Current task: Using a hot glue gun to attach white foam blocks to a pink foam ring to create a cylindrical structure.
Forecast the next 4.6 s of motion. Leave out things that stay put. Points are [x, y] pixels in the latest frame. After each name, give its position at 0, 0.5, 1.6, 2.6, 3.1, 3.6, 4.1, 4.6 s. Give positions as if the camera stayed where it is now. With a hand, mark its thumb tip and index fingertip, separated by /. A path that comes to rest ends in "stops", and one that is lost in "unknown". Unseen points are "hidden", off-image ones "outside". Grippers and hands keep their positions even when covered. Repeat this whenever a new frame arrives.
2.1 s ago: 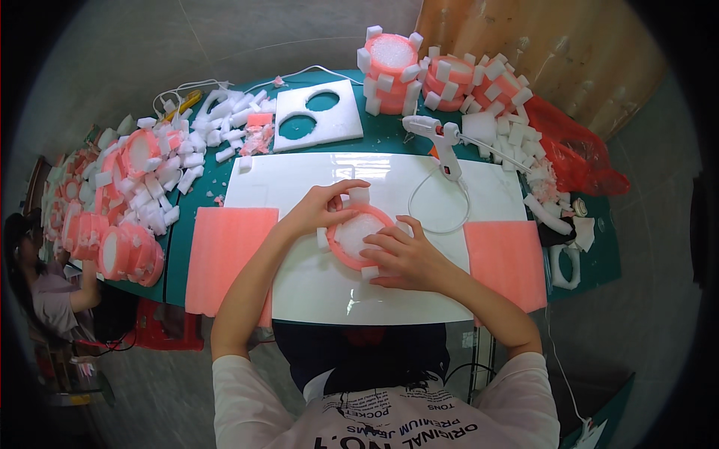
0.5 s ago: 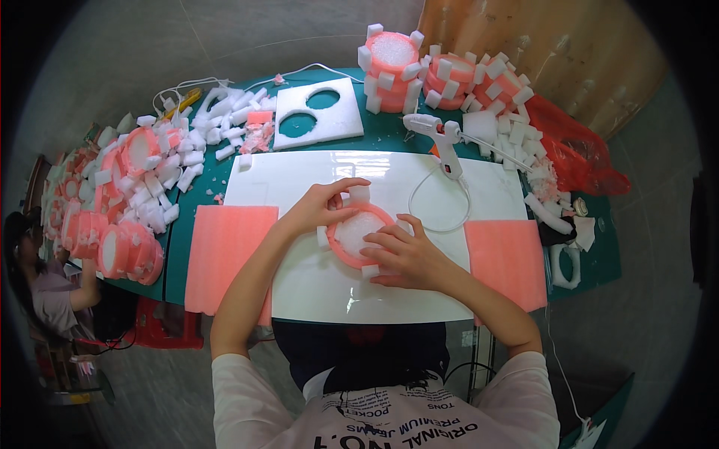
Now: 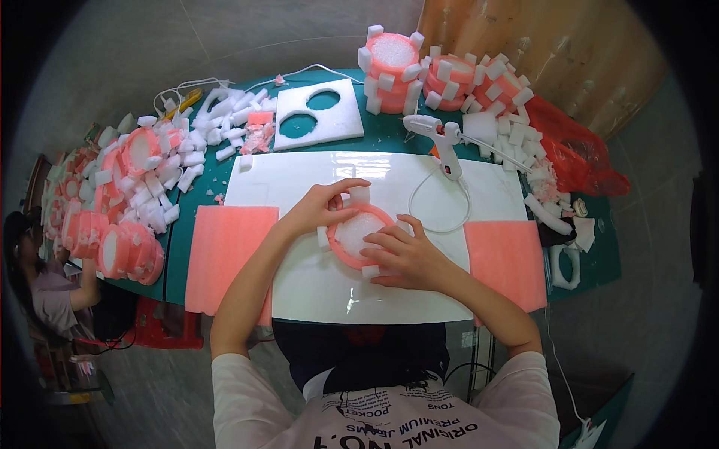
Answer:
pink foam ring with white blocks: [362, 236] [361, 236] [378, 206] [383, 212] stops
right hand: [376, 281]/[365, 256] [376, 281]/[368, 256] [421, 222]/[410, 194] [421, 216]/[412, 183] [424, 214]/[414, 184] [424, 214]/[415, 190] stops

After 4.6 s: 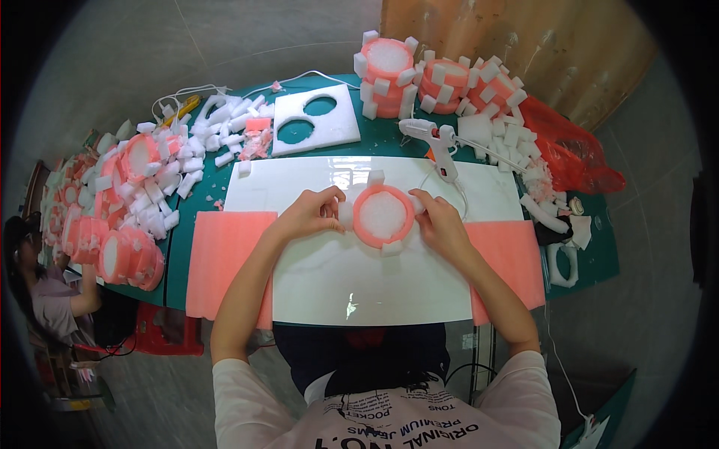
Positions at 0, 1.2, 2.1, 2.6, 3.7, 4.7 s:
right hand: [419, 217]/[410, 193] [418, 220]/[425, 211] [412, 226]/[421, 213] [411, 228]/[420, 213] [405, 239]/[411, 205] [404, 241]/[409, 206]

